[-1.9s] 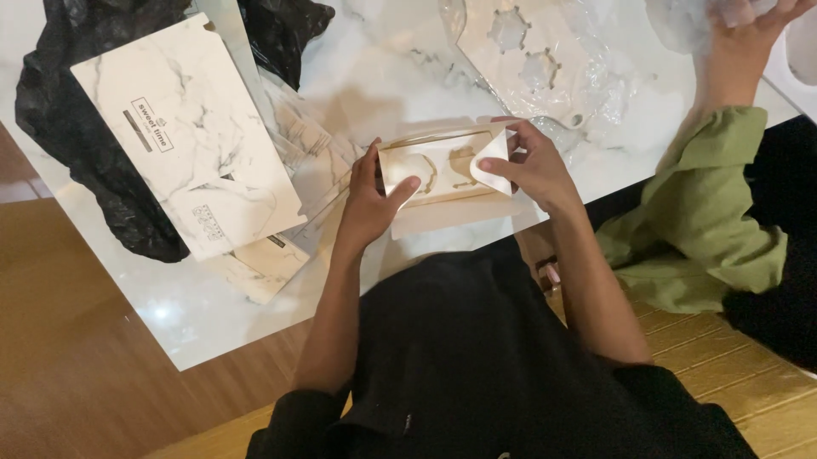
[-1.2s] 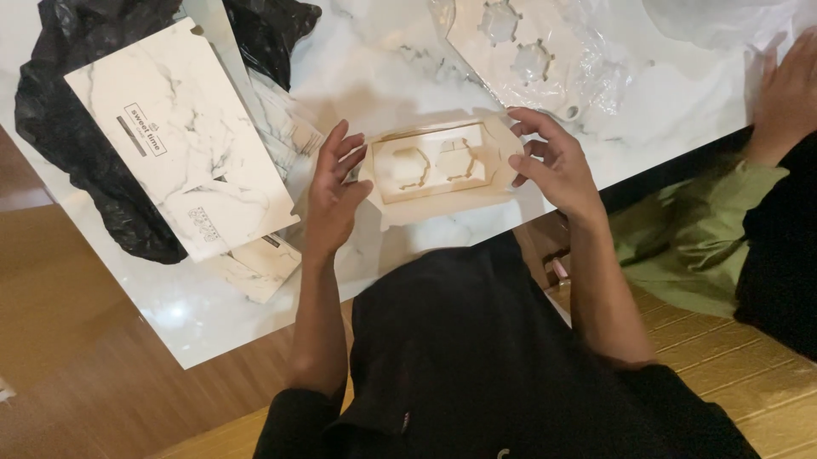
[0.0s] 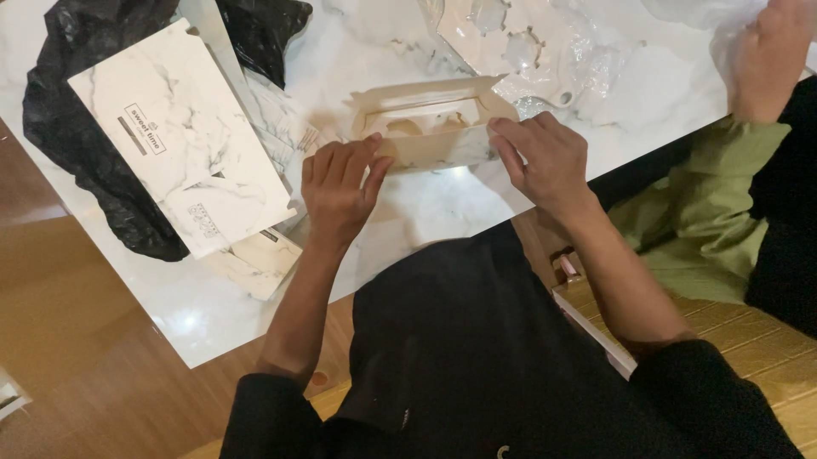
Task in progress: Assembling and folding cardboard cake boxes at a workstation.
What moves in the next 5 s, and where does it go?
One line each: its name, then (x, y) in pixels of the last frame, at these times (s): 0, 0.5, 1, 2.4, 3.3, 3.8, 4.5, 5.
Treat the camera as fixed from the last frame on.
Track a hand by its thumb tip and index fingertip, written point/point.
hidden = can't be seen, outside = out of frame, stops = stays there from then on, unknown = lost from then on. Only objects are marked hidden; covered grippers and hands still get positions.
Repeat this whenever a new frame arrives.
marble-patterned cake box with insert: (430, 128) (436, 109) (436, 107) (436, 106) (431, 116) (431, 117) (437, 114) (415, 136)
left hand: (395, 156)/(378, 134) (403, 150)/(410, 121) (411, 142)/(411, 98) (405, 132)/(399, 75) (373, 127)/(390, 103) (408, 144)/(380, 150) (411, 151)/(388, 126) (399, 145)/(340, 127)
right hand: (497, 134)/(491, 116) (489, 130)/(491, 94) (482, 142)/(490, 92) (479, 133)/(475, 104) (478, 118)/(479, 109) (473, 120)/(481, 136) (499, 131)/(489, 111) (491, 153)/(492, 89)

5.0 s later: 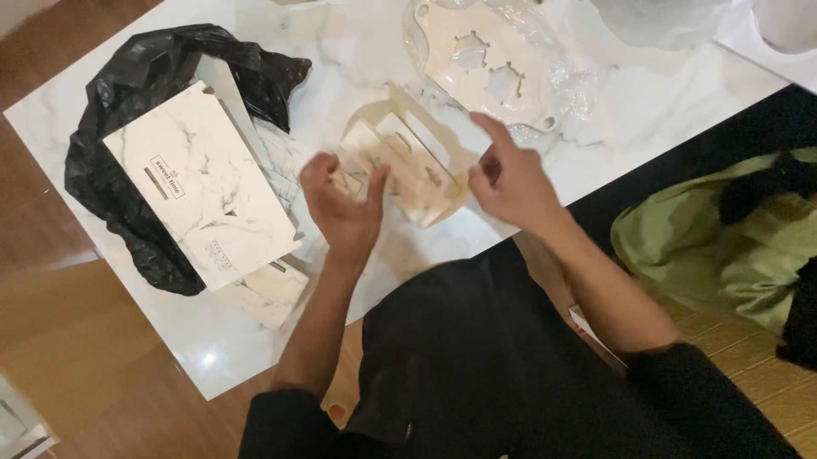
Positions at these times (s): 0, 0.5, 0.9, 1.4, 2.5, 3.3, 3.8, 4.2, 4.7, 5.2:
marble-patterned cake box with insert: (403, 161) (404, 153) (396, 160) (400, 152) (411, 142) (408, 140) (412, 135) stops
left hand: (390, 170)/(334, 156) (404, 205)/(395, 181) (372, 195)/(384, 173) (361, 139)/(361, 121) (377, 182)/(362, 153) (367, 152)/(360, 128) (380, 139)/(371, 121) (388, 142)/(381, 124) (381, 177)/(373, 140) (384, 175)/(376, 146)
right hand: (477, 173)/(474, 114) (485, 141)/(470, 108) (467, 151)/(449, 131) (470, 160)/(469, 145) (469, 147)/(455, 117) (442, 161)/(442, 122) (448, 161)/(442, 134) (443, 167)/(441, 133) (454, 160)/(451, 131) (455, 147)/(443, 133)

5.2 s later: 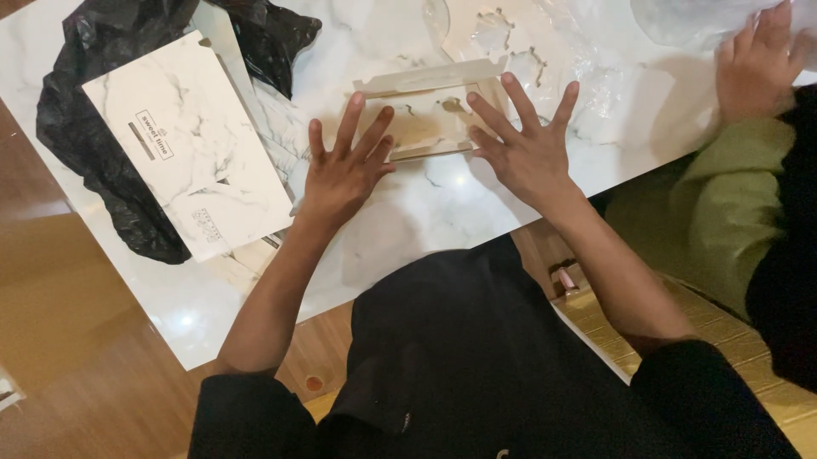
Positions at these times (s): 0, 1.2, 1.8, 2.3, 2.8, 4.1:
marble-patterned cake box with insert: (428, 115) (425, 117) (421, 123) (423, 121) (424, 123) (436, 129)
left hand: (392, 159)/(389, 127) (378, 135)/(388, 94) (381, 131)/(385, 118) (412, 120)/(382, 124) (382, 146)/(374, 152) (405, 122)/(411, 74)
right hand: (468, 135)/(459, 119) (474, 133)/(472, 94) (472, 119)/(475, 118) (472, 119)/(473, 112) (471, 120)/(472, 126) (480, 141)/(464, 147)

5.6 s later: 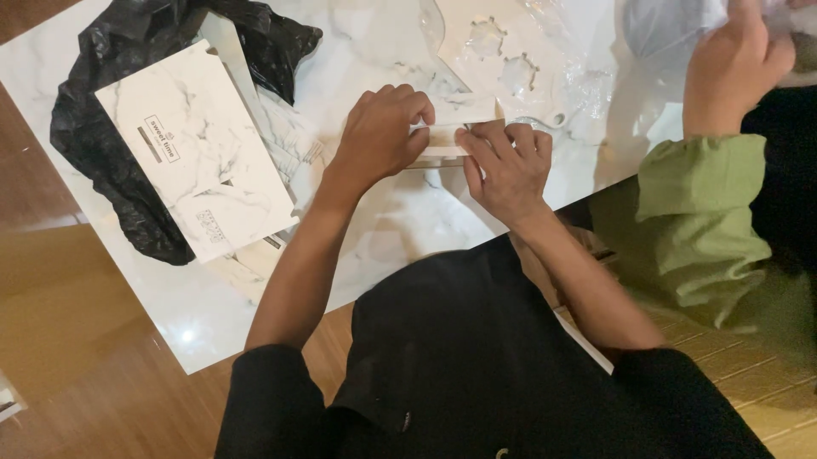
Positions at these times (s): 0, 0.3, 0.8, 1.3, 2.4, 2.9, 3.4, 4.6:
left hand: (424, 131)/(424, 125) (431, 134)/(431, 126) (452, 144)/(433, 131) (467, 151)/(454, 133) (481, 126)/(474, 127) (478, 132)/(474, 133) (481, 127)/(475, 129) (487, 138)/(484, 135)
right hand: (467, 144)/(458, 133) (469, 146)/(459, 136) (477, 142)/(466, 131) (481, 133)/(483, 117) (504, 131)/(498, 113) (501, 130)/(495, 113) (490, 135)/(495, 116) (520, 135)/(505, 118)

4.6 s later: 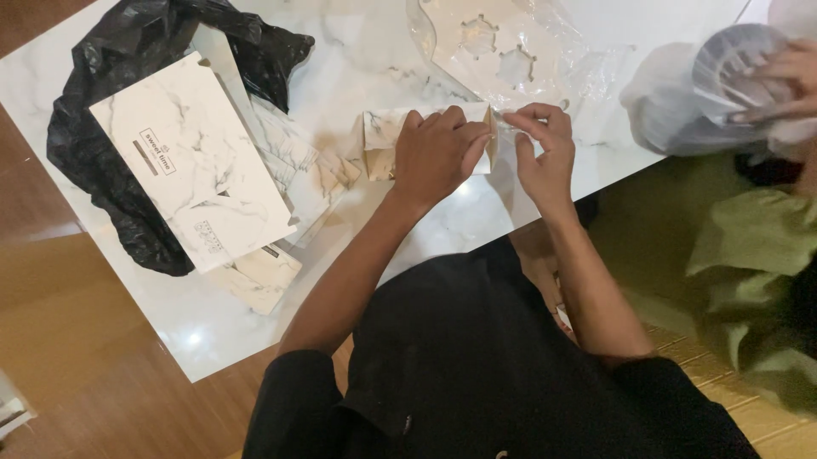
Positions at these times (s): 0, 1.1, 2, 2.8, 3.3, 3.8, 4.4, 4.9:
marble-patterned cake box with insert: (426, 142) (432, 148) (433, 146) (434, 148) (438, 149) (435, 148) (439, 153) (443, 158)
left hand: (486, 137)/(482, 134) (464, 150)/(480, 121) (375, 168)/(363, 150) (369, 161)/(369, 139) (377, 156)/(375, 139) (370, 155)/(371, 149) (376, 155)/(378, 149) (379, 164)/(371, 164)
right hand: (519, 133)/(503, 117) (488, 143)/(495, 138) (379, 150)/(391, 151) (380, 144)/(393, 154) (381, 145)/(394, 157) (378, 148)/(393, 159) (395, 157)/(399, 159) (405, 157)/(405, 157)

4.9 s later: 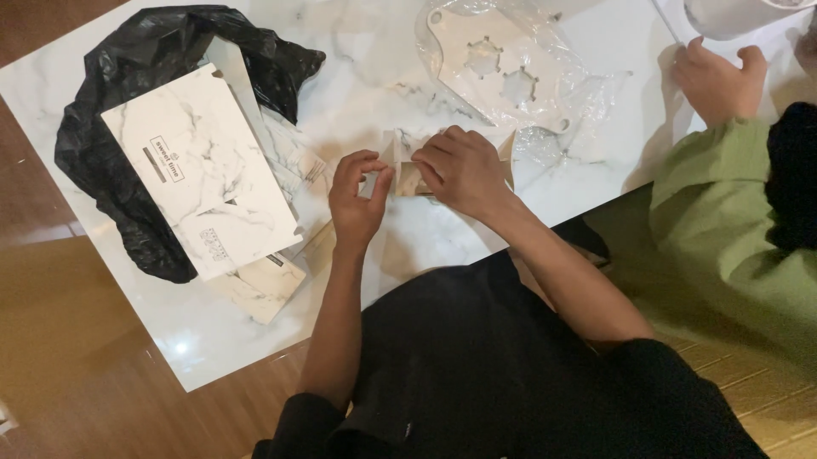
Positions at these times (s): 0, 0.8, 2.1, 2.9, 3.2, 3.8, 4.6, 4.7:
marble-patterned cake box with insert: (453, 163) (453, 159) (444, 157) (362, 32) (353, 40) stops
flat marble-patterned 'sweet time' box blank: (202, 172) (202, 172) (202, 172) (202, 172) (202, 172) (199, 167) (393, 192) (439, 202)
left hand: (392, 167)/(384, 166) (421, 181)/(390, 126) (441, 152)/(435, 145) (350, 16)/(352, 10) (348, 28)/outside (293, 192)/(218, 176) (350, 224)/(370, 200) (413, 218)/(434, 189)
right hand: (417, 160)/(417, 160) (442, 159)/(434, 153) (519, 166)/(519, 138) (497, 176)/(508, 142) (497, 175)/(516, 140) (496, 178)/(518, 145) (482, 170)/(459, 146) (475, 177)/(470, 146)

